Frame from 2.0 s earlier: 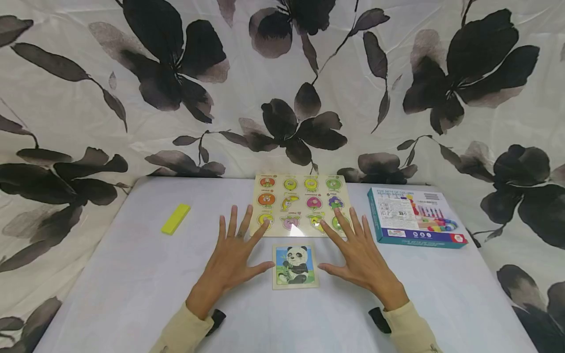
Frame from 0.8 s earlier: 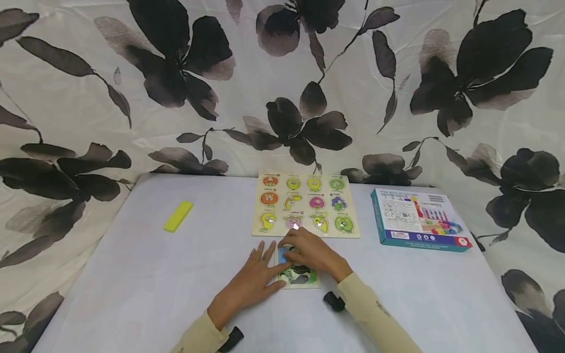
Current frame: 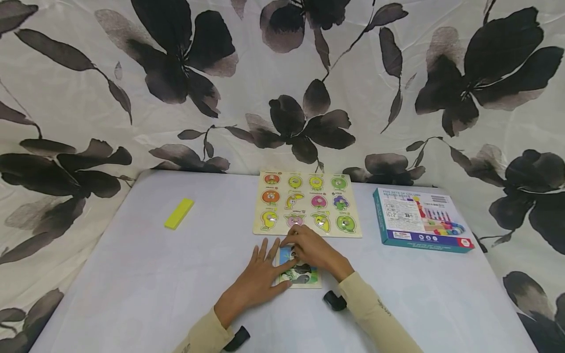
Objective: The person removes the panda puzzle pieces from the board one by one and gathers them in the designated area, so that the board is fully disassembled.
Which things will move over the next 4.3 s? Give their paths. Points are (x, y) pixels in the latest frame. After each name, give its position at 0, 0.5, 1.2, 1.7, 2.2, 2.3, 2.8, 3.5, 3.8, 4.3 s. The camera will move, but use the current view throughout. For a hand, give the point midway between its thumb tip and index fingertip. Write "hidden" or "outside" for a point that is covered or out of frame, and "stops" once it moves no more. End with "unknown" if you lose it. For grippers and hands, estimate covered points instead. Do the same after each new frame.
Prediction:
light blue sky corner puzzle piece: (285, 253) (286, 252) (285, 251) (286, 252) (305, 243) (322, 246) (334, 250) (332, 253) (332, 253) hidden
right hand: (280, 245) (279, 244) (279, 246) (280, 246) (301, 238) (315, 239) (328, 245) (325, 246) (323, 240) (290, 241)

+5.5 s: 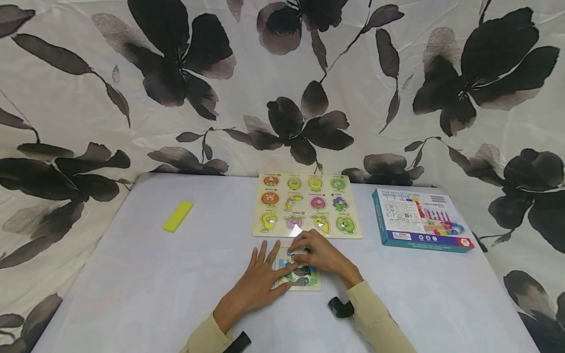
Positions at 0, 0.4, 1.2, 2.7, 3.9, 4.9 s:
panda face puzzle piece: (298, 254) (298, 253) (298, 253) (298, 252) (352, 250) (351, 253)
right hand: (283, 254) (286, 250) (291, 251) (292, 249) (346, 248) (346, 251)

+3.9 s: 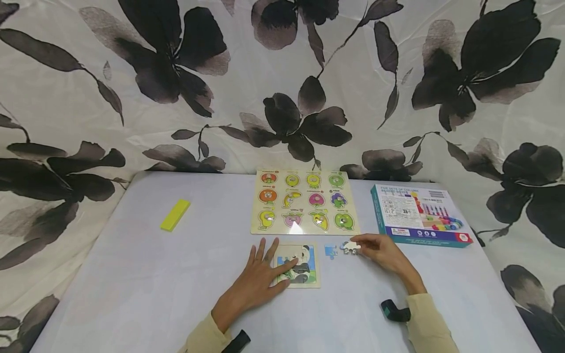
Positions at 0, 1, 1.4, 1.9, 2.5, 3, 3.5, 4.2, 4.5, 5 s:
right hand: (345, 245) (345, 248) (343, 244) (308, 238) (296, 249) (297, 254) (296, 255) (298, 249) stops

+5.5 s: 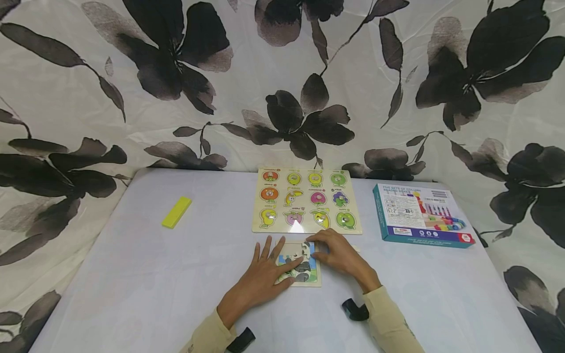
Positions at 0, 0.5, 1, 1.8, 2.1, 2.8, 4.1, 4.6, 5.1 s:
panda ear and sky corner puzzle piece: (309, 249) (308, 248) (325, 243) (363, 243) (373, 249) (371, 252) stops
right hand: (301, 247) (301, 246) (317, 241) (354, 242) (365, 246) (363, 248) (357, 243) (298, 245) (278, 257)

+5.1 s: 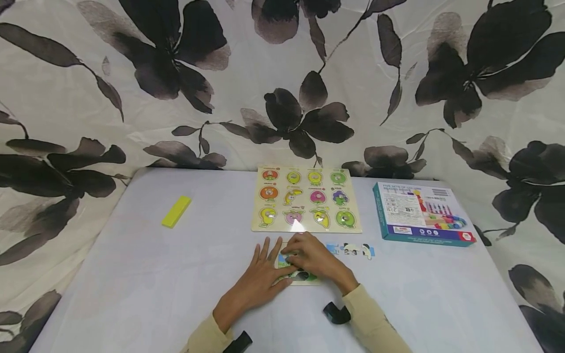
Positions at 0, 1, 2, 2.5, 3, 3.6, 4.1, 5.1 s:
blue and green bamboo edge puzzle piece: (283, 261) (283, 260) (284, 259) (284, 259) (285, 258) (301, 249) (323, 252) (334, 264)
right hand: (277, 256) (278, 256) (277, 257) (278, 255) (279, 254) (296, 243) (316, 247) (330, 260)

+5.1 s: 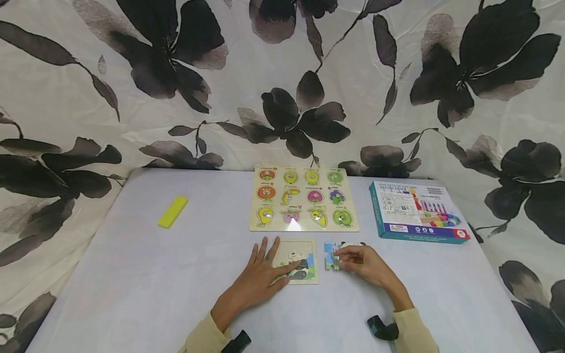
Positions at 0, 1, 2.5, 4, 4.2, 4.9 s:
right hand: (327, 259) (328, 259) (287, 249) stops

